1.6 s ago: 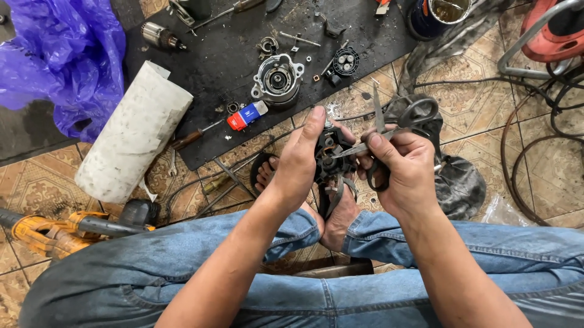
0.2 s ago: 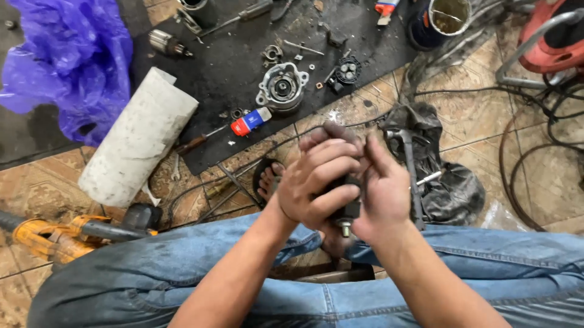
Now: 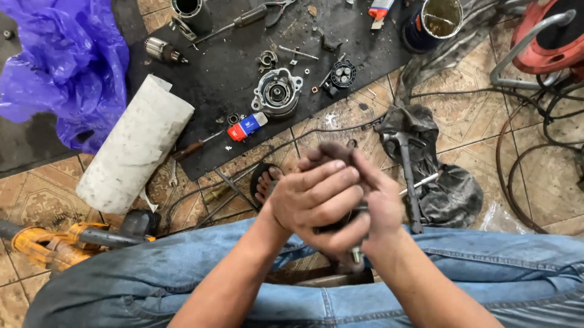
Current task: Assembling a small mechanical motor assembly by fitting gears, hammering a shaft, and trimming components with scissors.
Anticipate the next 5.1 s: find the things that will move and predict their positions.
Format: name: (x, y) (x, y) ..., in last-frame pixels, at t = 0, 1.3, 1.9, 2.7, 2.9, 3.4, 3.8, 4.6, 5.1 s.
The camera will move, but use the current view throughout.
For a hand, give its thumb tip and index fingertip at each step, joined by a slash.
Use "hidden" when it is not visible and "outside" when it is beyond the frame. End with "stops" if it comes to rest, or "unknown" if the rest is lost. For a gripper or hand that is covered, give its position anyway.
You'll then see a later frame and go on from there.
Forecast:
black motor brush holder end cap with terminal bolt: (345, 214) (318, 148) (322, 150) (313, 151) (284, 131) (273, 133) (297, 134) (284, 129) (273, 135)
left hand: (366, 203)/(367, 201) (291, 121)/(317, 121) (318, 134)/(324, 127) (313, 150)/(313, 128) (256, 116)/(282, 108) (232, 111)/(269, 107) (267, 107)/(292, 109) (256, 102)/(280, 112) (232, 108)/(270, 110)
right hand: (364, 142)/(334, 144) (334, 152)/(327, 149) (334, 156)/(331, 152) (325, 157)/(328, 152) (336, 120)/(336, 116) (324, 104)/(324, 99) (320, 145)/(310, 143) (329, 127)/(328, 124) (327, 92)/(326, 92)

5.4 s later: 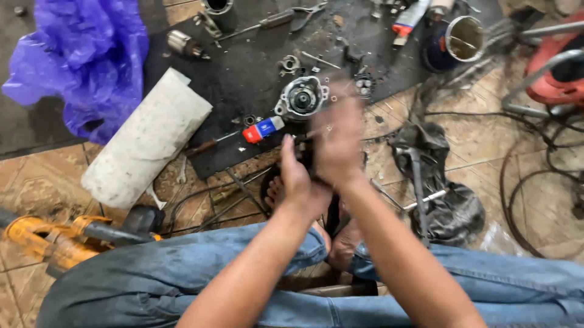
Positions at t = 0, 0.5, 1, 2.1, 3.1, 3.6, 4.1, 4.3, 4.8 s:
black motor brush holder end cap with terminal bolt: (308, 157) (325, 157) (339, 161) (336, 160) (329, 147) (331, 171) (329, 154) (329, 151) (307, 149)
left hand: (279, 137)/(307, 137) (299, 134)/(329, 137) (329, 134)/(333, 136) (327, 137)/(331, 143) (318, 110)/(328, 115) (330, 153)/(330, 160) (353, 167)/(350, 139) (328, 135)/(329, 120) (292, 121)/(318, 123)
right hand: (346, 115)/(348, 72) (347, 163)/(341, 151) (354, 160)/(353, 170) (345, 160)/(343, 155) (388, 119)/(370, 111) (354, 134)/(321, 123) (338, 153)/(321, 146) (330, 142)/(317, 138) (341, 121)/(340, 115)

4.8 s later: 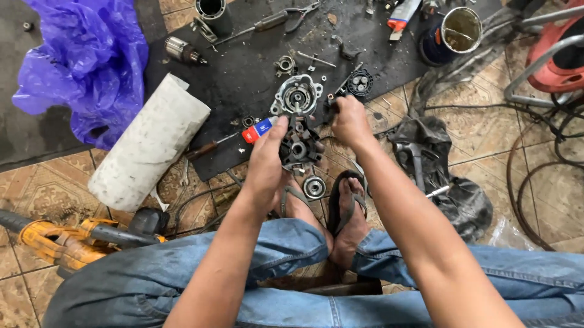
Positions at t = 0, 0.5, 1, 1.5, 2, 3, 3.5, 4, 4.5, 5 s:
black motor brush holder end cap with terminal bolt: (298, 148) (313, 152) (342, 161) (343, 158) (347, 162) stops
left hand: (282, 120)/(308, 121) (297, 130)/(325, 128) (337, 148)/(354, 140) (331, 151)/(348, 131) (338, 161)/(354, 132) (340, 169)/(348, 134) (342, 169)/(347, 138) (332, 164)/(339, 138) (327, 158)/(342, 135) (332, 151)/(349, 133)
right hand: (338, 118)/(336, 112) (356, 113)/(352, 103) (355, 161)/(353, 154) (360, 160)/(362, 149) (359, 162)/(360, 159) (361, 167)/(361, 168) (359, 166)/(360, 164) (363, 158)/(371, 142) (364, 166)/(365, 149) (359, 168)/(354, 166)

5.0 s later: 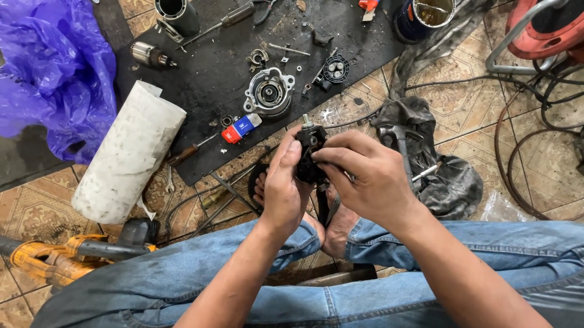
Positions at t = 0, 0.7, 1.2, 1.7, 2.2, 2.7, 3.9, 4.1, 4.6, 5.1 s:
black motor brush holder end cap with terminal bolt: (311, 153) (316, 152) (314, 152) (315, 154) (302, 145) (306, 147) (315, 150) (316, 150) (323, 151) (324, 149)
left hand: (296, 143)/(313, 122) (305, 149)/(319, 123) (299, 153)/(312, 122) (296, 154)/(311, 124) (279, 142)/(304, 114) (284, 140)/(305, 115) (301, 149)/(316, 121) (299, 147)/(317, 119) (310, 144)/(326, 123) (315, 151)/(328, 124)
right hand: (324, 158)/(317, 156) (322, 160)/(324, 159) (319, 160)/(321, 159) (321, 167)/(317, 165) (330, 180)/(318, 157) (325, 178)/(317, 162) (322, 173)/(317, 166) (323, 173)/(317, 165) (329, 171)/(330, 166) (324, 164)/(321, 162)

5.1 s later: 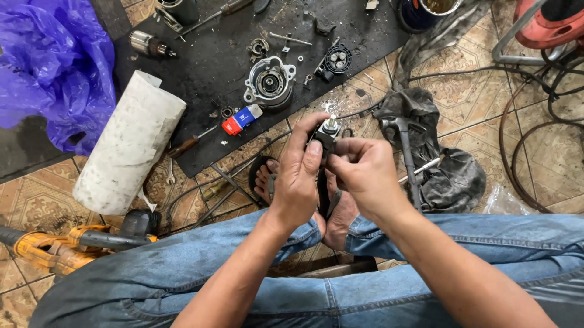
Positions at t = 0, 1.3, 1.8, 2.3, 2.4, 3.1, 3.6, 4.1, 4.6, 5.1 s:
black motor brush holder end cap with terminal bolt: (326, 142) (311, 136) (314, 150) (324, 160) (319, 160) (319, 155) (311, 145) (297, 133) (307, 135) (315, 139)
left hand: (317, 144)/(330, 117) (294, 134)/(314, 105) (296, 131)/(319, 115) (310, 136)/(331, 128) (307, 134)/(325, 126) (306, 135)/(319, 125) (290, 133)/(310, 110) (271, 124)/(295, 99) (289, 133)/(307, 106) (293, 147)/(309, 113)
right hand: (326, 158)/(323, 155) (307, 171)/(312, 146) (330, 163)/(318, 157) (326, 168)/(329, 171) (324, 167)/(323, 171) (320, 163)/(323, 160) (308, 178)/(307, 158) (315, 162)/(313, 150) (323, 151)/(328, 144) (330, 153)/(327, 155)

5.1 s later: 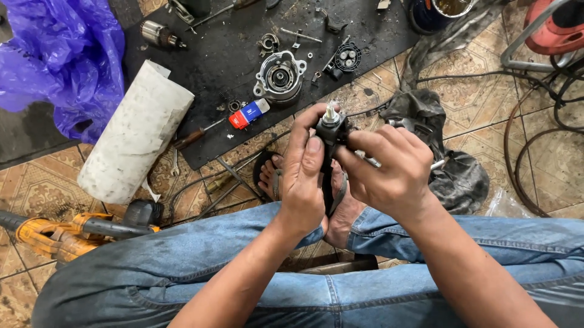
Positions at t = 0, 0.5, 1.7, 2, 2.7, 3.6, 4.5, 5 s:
black motor brush holder end cap with terminal bolt: (331, 132) (325, 139) (334, 147) (326, 160) (340, 144) (328, 148) (330, 140) (330, 132)
left hand: (310, 139)/(327, 107) (311, 148)/(328, 112) (325, 159)/(337, 116) (316, 176)/(325, 130) (327, 154)/(342, 117) (321, 156)/(328, 120) (327, 145)/(335, 113) (305, 130)/(329, 106)
right hand: (346, 147)/(341, 150) (340, 151)/(341, 152) (352, 147)/(346, 149) (340, 154)/(345, 151) (353, 144)/(362, 159) (345, 150)/(351, 162) (346, 140)/(354, 133) (351, 139)/(349, 117)

